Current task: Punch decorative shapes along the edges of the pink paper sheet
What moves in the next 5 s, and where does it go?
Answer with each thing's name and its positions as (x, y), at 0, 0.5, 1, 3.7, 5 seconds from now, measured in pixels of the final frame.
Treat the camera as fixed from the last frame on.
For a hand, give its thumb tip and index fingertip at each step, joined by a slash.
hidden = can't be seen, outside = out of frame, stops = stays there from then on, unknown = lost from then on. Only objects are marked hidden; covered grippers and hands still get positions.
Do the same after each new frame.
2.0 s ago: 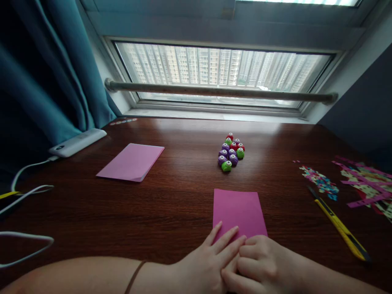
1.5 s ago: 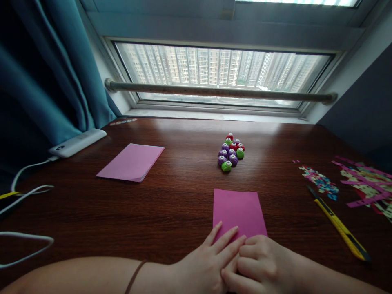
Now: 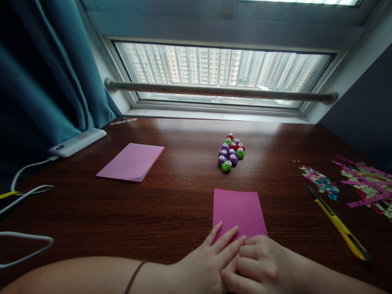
magenta paper sheet: (239, 219) (239, 219) (239, 219) (239, 222) (231, 211)
green craft punch: (227, 166) (227, 166) (227, 166) (227, 166) (250, 178)
left hand: (236, 291)/(248, 265) (236, 289)/(247, 264) (237, 288)/(249, 266) (230, 210)/(219, 193) (218, 184)/(218, 187)
right hand: (235, 274)/(233, 280) (234, 275)/(231, 279) (235, 275)/(234, 282) (245, 205)/(236, 195) (252, 182)/(248, 174)

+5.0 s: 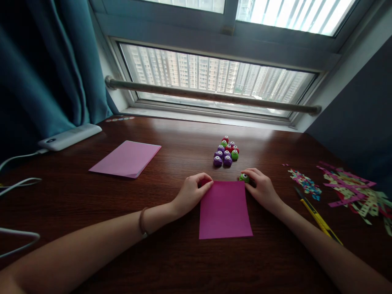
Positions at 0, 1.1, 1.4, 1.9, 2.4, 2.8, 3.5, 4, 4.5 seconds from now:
green craft punch: (243, 178) (244, 175) (243, 176) (241, 178) (239, 181) (237, 183) (237, 185) stops
left hand: (213, 182)/(213, 185) (208, 177)/(207, 180) (209, 175)/(208, 179) (209, 176)/(208, 179) (209, 177)/(209, 181) (209, 181)/(209, 184) (224, 229)/(232, 205) (224, 228)/(232, 205) (229, 204)/(232, 176)
right hand: (244, 182)/(241, 175) (243, 182)/(244, 172) (243, 182)/(243, 174) (242, 183)/(240, 173) (239, 185)/(238, 177) (237, 188)/(235, 181) (238, 189)/(235, 181) (238, 189)/(235, 180) (242, 177)/(242, 169)

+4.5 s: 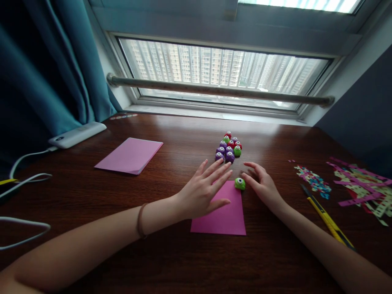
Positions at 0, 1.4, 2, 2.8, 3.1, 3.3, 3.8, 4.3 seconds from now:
green craft punch: (240, 184) (242, 186) (242, 186) (251, 169) (259, 163) stops
left hand: (229, 201)/(233, 173) (243, 193)/(245, 178) (241, 194)/(246, 175) (231, 207)/(231, 183) unknown
right hand: (243, 174)/(244, 165) (240, 178)/(241, 169) (240, 177)/(241, 169) (251, 172)/(252, 167) (258, 165)/(259, 161) (261, 163)/(264, 154) (241, 182)/(243, 179) (245, 176)/(245, 177)

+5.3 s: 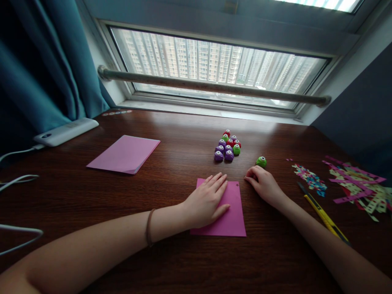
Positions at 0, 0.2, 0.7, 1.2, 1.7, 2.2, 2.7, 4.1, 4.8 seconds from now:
purple craft punch: (229, 156) (229, 156) (229, 156) (229, 156) (232, 157) (244, 176) (242, 181) (241, 180) (243, 184)
right hand: (246, 177)/(248, 180) (256, 170)/(256, 172) (295, 165)/(292, 167) (242, 166)/(240, 161) (233, 160)/(233, 156) (246, 182)/(244, 175) (243, 187)/(242, 181) (245, 184)/(240, 177) (243, 189)/(244, 182)

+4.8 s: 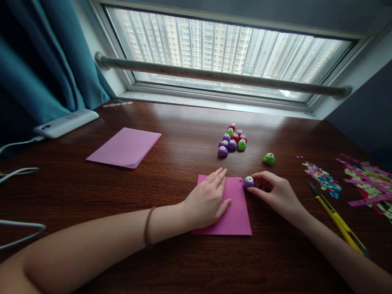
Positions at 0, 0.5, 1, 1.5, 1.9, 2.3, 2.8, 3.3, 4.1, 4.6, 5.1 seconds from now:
purple craft punch: (249, 182) (248, 181) (249, 179) (248, 180) (246, 184) (243, 188) (243, 187) (243, 186) (244, 189) stops
right hand: (249, 188)/(250, 181) (250, 187)/(249, 180) (250, 185)/(251, 178) (248, 186)/(249, 179) (248, 190)/(248, 183) (247, 193)/(242, 185) (247, 192)/(242, 183) (246, 191)/(242, 183) (256, 194)/(248, 184) (255, 192)/(247, 187) (253, 194)/(249, 196)

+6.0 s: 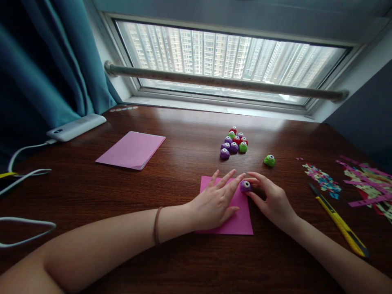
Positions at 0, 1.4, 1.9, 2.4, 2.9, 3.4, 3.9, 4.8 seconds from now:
purple craft punch: (246, 186) (265, 167) (265, 167) (265, 167) (265, 167) (263, 167) (265, 158) (266, 160)
purple craft punch: (225, 154) (225, 154) (225, 154) (225, 154) (225, 154) (225, 154) (225, 154) (234, 162)
right hand: (250, 191)/(249, 175) (256, 191)/(249, 188) (251, 184)/(249, 185) (252, 182)/(253, 184) (300, 159)/(297, 157) (271, 166)/(265, 169) (266, 169)/(261, 162) (236, 165)/(235, 159)

